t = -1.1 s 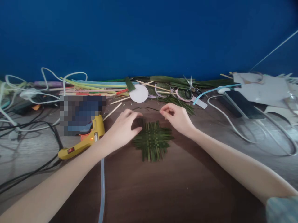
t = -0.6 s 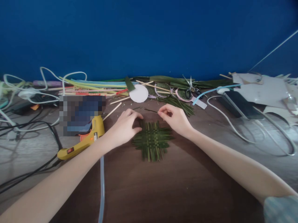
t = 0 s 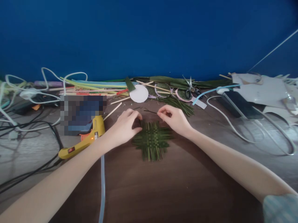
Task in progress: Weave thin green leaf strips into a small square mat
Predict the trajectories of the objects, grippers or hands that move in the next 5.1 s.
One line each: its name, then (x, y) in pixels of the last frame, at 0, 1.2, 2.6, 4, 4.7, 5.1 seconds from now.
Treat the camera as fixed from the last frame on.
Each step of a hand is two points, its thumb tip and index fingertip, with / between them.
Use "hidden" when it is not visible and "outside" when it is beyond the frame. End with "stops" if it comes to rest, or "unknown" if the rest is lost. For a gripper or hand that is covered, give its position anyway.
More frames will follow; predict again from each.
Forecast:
thin green leaf strip: (151, 112) (150, 114) (153, 112) (149, 121) (148, 125) (148, 126)
left hand: (141, 128)/(140, 121) (140, 127)/(147, 122) (141, 127)/(142, 120) (140, 126)/(143, 117) (144, 135)/(140, 129) (144, 135)/(141, 129)
right hand: (159, 114)/(159, 116) (159, 115)/(159, 117) (160, 113)/(161, 115) (155, 122)/(156, 123) (153, 126)/(157, 129) (153, 127)/(158, 129)

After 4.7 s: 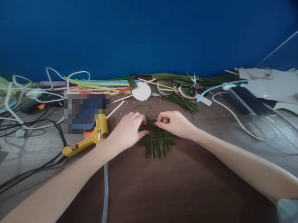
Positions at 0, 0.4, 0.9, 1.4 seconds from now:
left hand: (147, 132)/(143, 127) (147, 132)/(144, 126) (146, 131)/(147, 127) (152, 128)/(148, 128)

